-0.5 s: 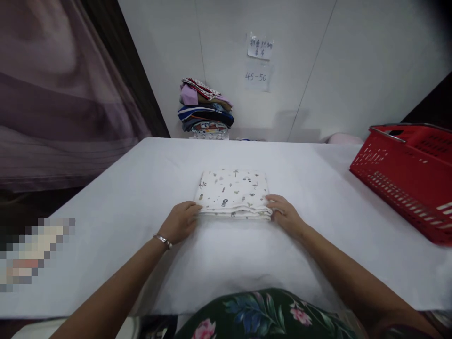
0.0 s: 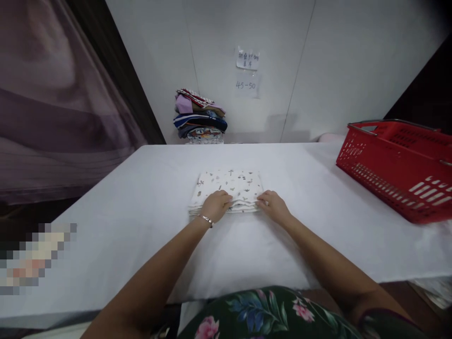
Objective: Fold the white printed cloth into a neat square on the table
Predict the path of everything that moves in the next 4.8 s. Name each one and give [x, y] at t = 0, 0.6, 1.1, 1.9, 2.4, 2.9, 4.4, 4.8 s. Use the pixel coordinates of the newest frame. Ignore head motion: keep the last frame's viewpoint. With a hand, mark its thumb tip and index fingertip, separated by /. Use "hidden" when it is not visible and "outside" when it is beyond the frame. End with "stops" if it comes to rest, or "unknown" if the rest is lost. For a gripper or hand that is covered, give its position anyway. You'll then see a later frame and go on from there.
left hand: [231, 202]/[232, 201] [230, 206]/[230, 209] [236, 205]/[236, 205] [236, 205]/[235, 208] [238, 208]/[238, 205] [238, 207]/[237, 209] [239, 207]/[239, 209] [234, 209]/[236, 209]

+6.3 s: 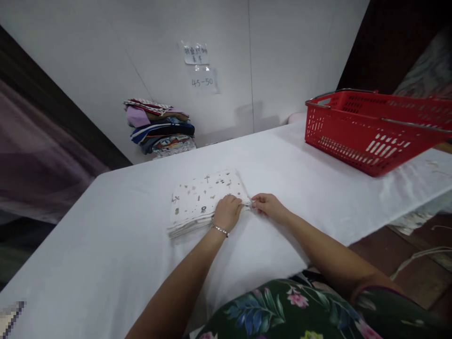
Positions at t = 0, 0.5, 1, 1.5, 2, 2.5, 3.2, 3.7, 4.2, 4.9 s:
left hand: [242, 205]/[242, 203] [239, 202]/[239, 202] [239, 201]/[239, 201] [241, 202]/[241, 202] [241, 201]/[241, 200] [232, 180]/[231, 179] [246, 176]/[241, 174] [246, 174]/[241, 170] [247, 180]/[241, 172] [228, 211]/[235, 204]
right hand: [253, 205]/[251, 202] [246, 209]/[248, 204] [252, 207]/[248, 206] [251, 204]/[248, 207] [248, 208]/[246, 207] [246, 208]/[247, 206] [249, 208]/[250, 209] [248, 208]/[250, 207] [250, 209]/[251, 210] [248, 209]/[247, 211]

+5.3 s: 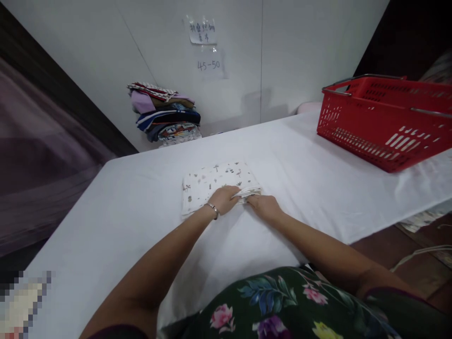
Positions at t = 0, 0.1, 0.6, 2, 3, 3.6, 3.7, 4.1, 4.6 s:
left hand: [239, 197]/[243, 196] [239, 197]/[243, 195] [242, 202]/[245, 192] [251, 195]/[256, 189] [216, 211]/[220, 203] [189, 217]/[197, 212] [189, 219]/[198, 213] [207, 206]/[209, 207] [208, 205]/[209, 207]
right hand: [249, 202]/[247, 199] [249, 203]/[247, 202] [254, 205]/[251, 205] [260, 200]/[259, 199] [260, 202]/[256, 198] [259, 204]/[254, 198] [258, 203]/[255, 198] [241, 194]/[239, 198] [242, 194]/[240, 197]

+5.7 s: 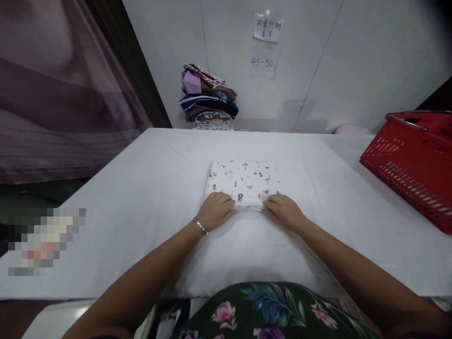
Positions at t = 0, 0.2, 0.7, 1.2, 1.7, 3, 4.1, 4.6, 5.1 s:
left hand: [235, 209]/[234, 205] [232, 203]/[233, 201] [230, 207]/[231, 203] [226, 202]/[227, 201] [232, 206]/[232, 200] [225, 191]/[231, 190] [211, 204]/[222, 198] [223, 206]/[227, 194] [220, 204]/[226, 196]
right hand: [266, 209]/[263, 206] [268, 205]/[263, 204] [267, 208]/[263, 205] [268, 208]/[263, 202] [269, 202]/[265, 202] [267, 203]/[262, 200] [273, 207]/[266, 200] [277, 209]/[273, 197] [280, 206]/[275, 204]

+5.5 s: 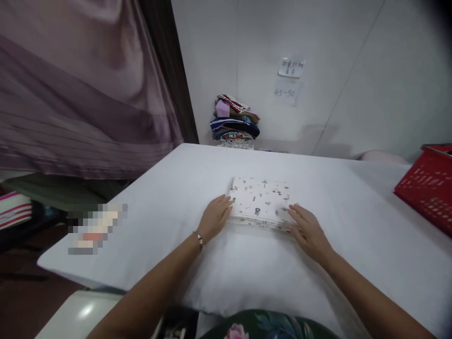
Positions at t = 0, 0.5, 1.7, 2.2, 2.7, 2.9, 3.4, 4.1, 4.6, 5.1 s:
left hand: [233, 209]/[236, 203] [250, 207]/[244, 196] [251, 209]/[244, 196] [251, 209]/[244, 196] [251, 209]/[244, 196] [251, 209]/[244, 196] [251, 209]/[244, 196] [250, 207]/[242, 193] [249, 206]/[241, 194] [244, 190]/[237, 183]
right hand: [290, 225]/[285, 210] [277, 210]/[280, 200] [231, 183]/[234, 178] [229, 179]/[231, 177] [229, 171]/[230, 170] [235, 172]/[238, 176] [231, 181]/[236, 184] [234, 190]/[233, 183] [279, 197]/[281, 188] [300, 191]/[300, 191]

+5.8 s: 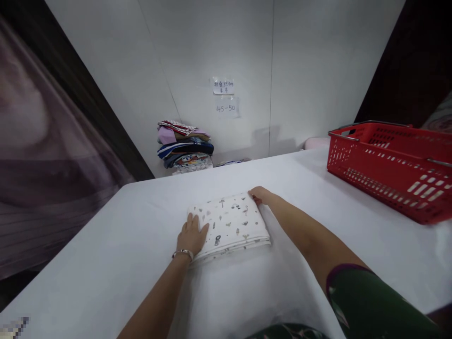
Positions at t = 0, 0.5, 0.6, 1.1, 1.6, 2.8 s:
left hand: [206, 225]/[197, 216] [207, 225]/[197, 217] [207, 225]/[198, 216] [209, 224]/[199, 216] [190, 230]/[187, 223] [183, 269]/[180, 252]
right hand: [248, 192]/[248, 195] [246, 191]/[249, 189] [247, 192]/[252, 189] [258, 224]/[264, 211] [262, 228]/[267, 215] [271, 247]/[259, 235]

